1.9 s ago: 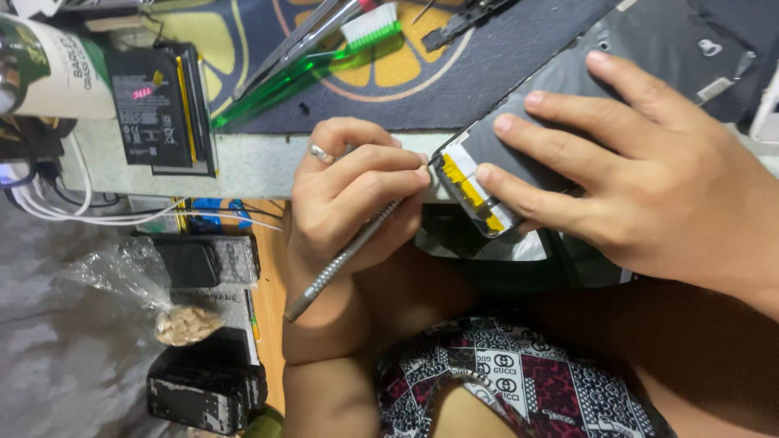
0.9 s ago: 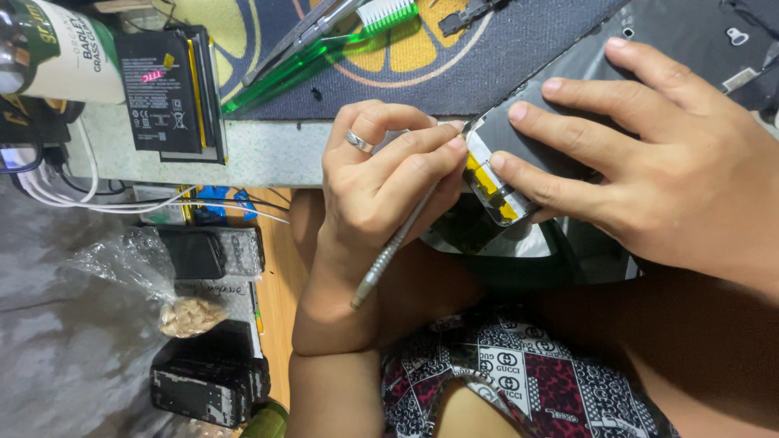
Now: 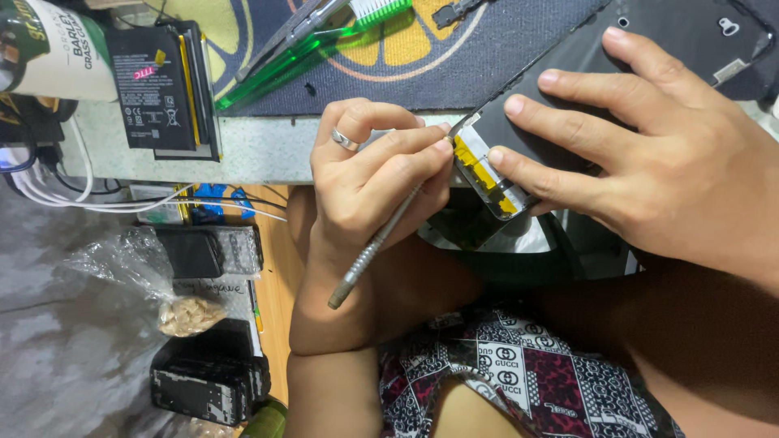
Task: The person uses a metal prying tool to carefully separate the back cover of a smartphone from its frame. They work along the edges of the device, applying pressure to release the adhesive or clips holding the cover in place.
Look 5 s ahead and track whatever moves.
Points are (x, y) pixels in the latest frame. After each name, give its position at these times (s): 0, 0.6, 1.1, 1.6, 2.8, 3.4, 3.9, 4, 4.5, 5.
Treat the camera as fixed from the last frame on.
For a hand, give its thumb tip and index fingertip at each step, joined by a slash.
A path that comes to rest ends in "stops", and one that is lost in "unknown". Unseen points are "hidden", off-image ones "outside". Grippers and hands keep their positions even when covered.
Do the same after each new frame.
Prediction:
metal prying tool: (396, 218) (407, 219) (409, 218) (423, 214) (428, 189) (419, 197) (395, 192) (391, 193) (383, 194) (389, 201)
left hand: (453, 147)/(447, 144) (464, 153)/(459, 137) (463, 157)/(458, 139) (476, 140)/(470, 134) (473, 144)/(483, 122) (471, 133)/(465, 137) (475, 128)/(464, 124) (468, 135)/(457, 135) (460, 142)/(442, 138) (454, 146)/(440, 145)
right hand: (547, 197)/(496, 154) (549, 195)/(493, 153) (543, 202)/(492, 153) (540, 203)/(494, 156) (548, 184)/(504, 148) (542, 201)/(496, 154) (548, 190)/(505, 160) (548, 192)/(505, 158) (552, 184)/(508, 148) (563, 178)/(505, 149)

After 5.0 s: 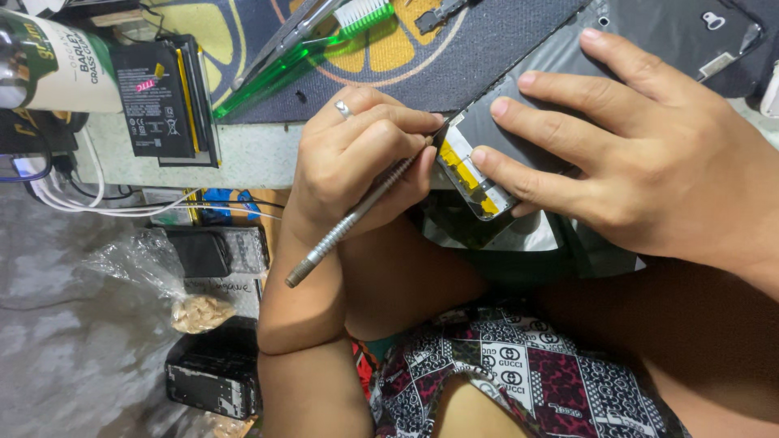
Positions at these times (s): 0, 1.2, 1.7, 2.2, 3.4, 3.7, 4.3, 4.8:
metal prying tool: (368, 202) (424, 177) (422, 174) (403, 172) (410, 198) (412, 199) (417, 198) (405, 200)
left hand: (432, 147)/(416, 146) (483, 119)/(472, 112) (480, 107)/(470, 114) (478, 123)/(461, 108) (447, 135)/(448, 123) (457, 133)/(456, 117) (453, 147)/(467, 117) (451, 130)/(450, 121)
right hand: (542, 176)/(482, 148) (549, 175)/(503, 155) (534, 193)/(489, 157) (533, 192)/(499, 161) (546, 171)/(483, 154) (546, 172)/(486, 155) (545, 171)/(492, 153) (545, 169)/(485, 156)

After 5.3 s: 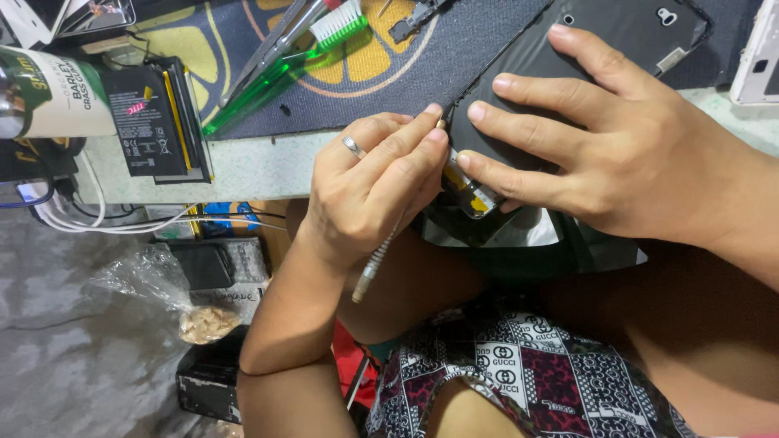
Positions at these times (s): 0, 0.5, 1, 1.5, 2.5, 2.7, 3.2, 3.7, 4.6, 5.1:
metal prying tool: (404, 208) (409, 198) (387, 211) (398, 210) (405, 186) (408, 183) (376, 207) (392, 209) (397, 200) (400, 195)
black disassembled smartphone: (557, 89) (560, 87) (548, 91) (552, 89) (558, 90) (557, 89) (543, 93) (559, 60) (565, 45) (545, 45)
left hand: (441, 143)/(437, 130) (441, 145)/(443, 122) (436, 148)/(428, 141) (437, 150)/(432, 134) (448, 141)/(445, 128) (452, 141)/(454, 125) (421, 144)/(410, 143) (434, 141)/(426, 132) (439, 140)/(430, 117) (427, 133)/(422, 120)
right hand: (533, 170)/(471, 158) (531, 169)/(475, 155) (527, 166)/(464, 161) (512, 177)/(461, 158) (531, 165)/(478, 156) (528, 166)/(484, 154) (497, 210)/(465, 135) (479, 102)/(473, 82) (475, 88)/(489, 79) (471, 80)/(469, 43)

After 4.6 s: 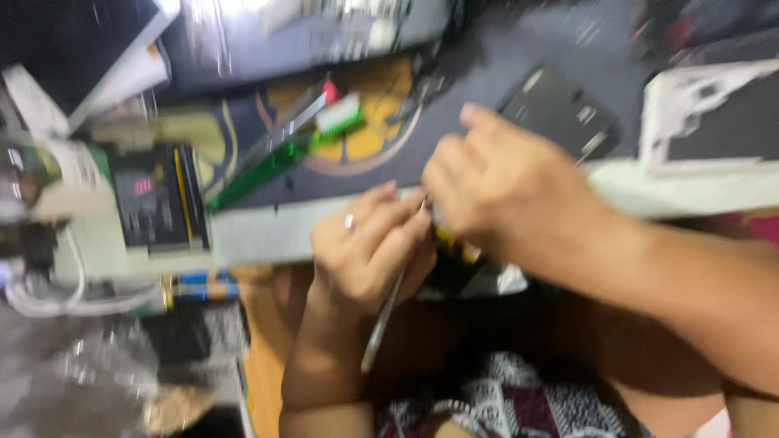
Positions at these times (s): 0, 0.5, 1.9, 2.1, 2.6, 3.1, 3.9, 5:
metal prying tool: (398, 282) (398, 277) (393, 276) (395, 273) (395, 266) (391, 272) stops
left hand: (429, 232)/(423, 216) (418, 225)/(415, 217) (426, 223)/(422, 218) (429, 214)/(423, 212) (431, 212)/(424, 206) (431, 225)/(426, 221) (429, 220)/(426, 220) (424, 216)/(416, 219)
right hand: (455, 193)/(465, 188) (451, 187)/(450, 165) (498, 246)/(500, 222) (475, 226)/(461, 181) (461, 204)/(451, 163) (459, 180)/(447, 156) (461, 195)/(463, 179) (492, 189)/(495, 172)

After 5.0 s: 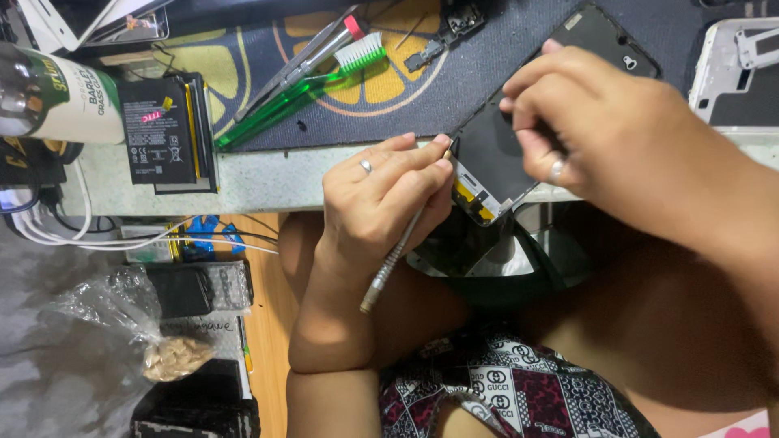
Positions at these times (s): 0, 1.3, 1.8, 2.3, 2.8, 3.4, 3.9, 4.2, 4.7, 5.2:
metal prying tool: (411, 226) (418, 219) (415, 209) (416, 208) (414, 210) (442, 205) (416, 230) (407, 237) (413, 241) (408, 246)
black disassembled smartphone: (548, 114) (557, 117) (570, 123) (569, 118) (569, 121) (571, 124) (538, 154) stops
left hand: (449, 163)/(441, 164) (456, 163)/(445, 162) (461, 163)/(454, 160) (460, 163)/(452, 158) (459, 167)/(451, 162) (478, 161)/(478, 155) (457, 191)/(448, 183) (448, 188)/(440, 186) (453, 188)/(440, 183) (430, 198)/(423, 196)
right hand: (526, 138)/(533, 116) (536, 212)/(503, 125) (534, 221)/(511, 135) (537, 218)/(509, 135) (536, 219)/(509, 137) (532, 218)/(510, 144) (508, 235)/(483, 175) stops

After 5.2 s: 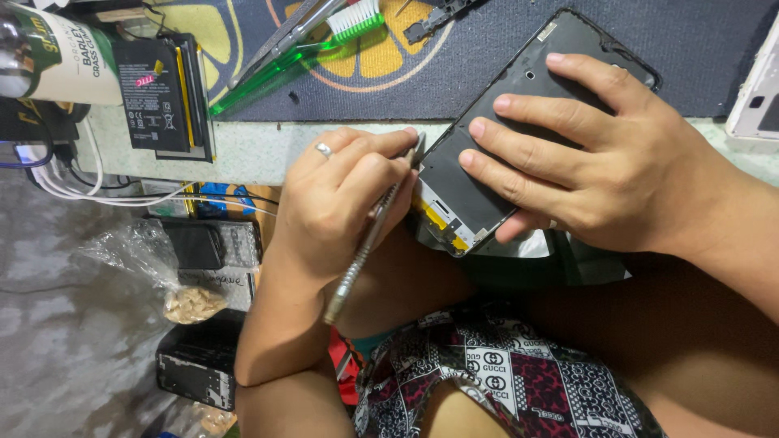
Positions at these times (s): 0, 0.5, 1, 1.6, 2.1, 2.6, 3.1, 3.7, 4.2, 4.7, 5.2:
metal prying tool: (376, 229) (372, 225) (370, 224) (379, 224) (399, 211) (407, 225) (409, 215) (402, 226) (402, 223) stops
left hand: (407, 177)/(394, 175) (424, 169)/(408, 169) (426, 170)/(404, 174) (437, 159)/(410, 173) (444, 154)/(427, 159) (440, 166)/(426, 168) (446, 156)/(431, 156) (442, 162)/(433, 154) (442, 166)/(435, 152) (446, 164)/(442, 146) (439, 170)/(438, 153)

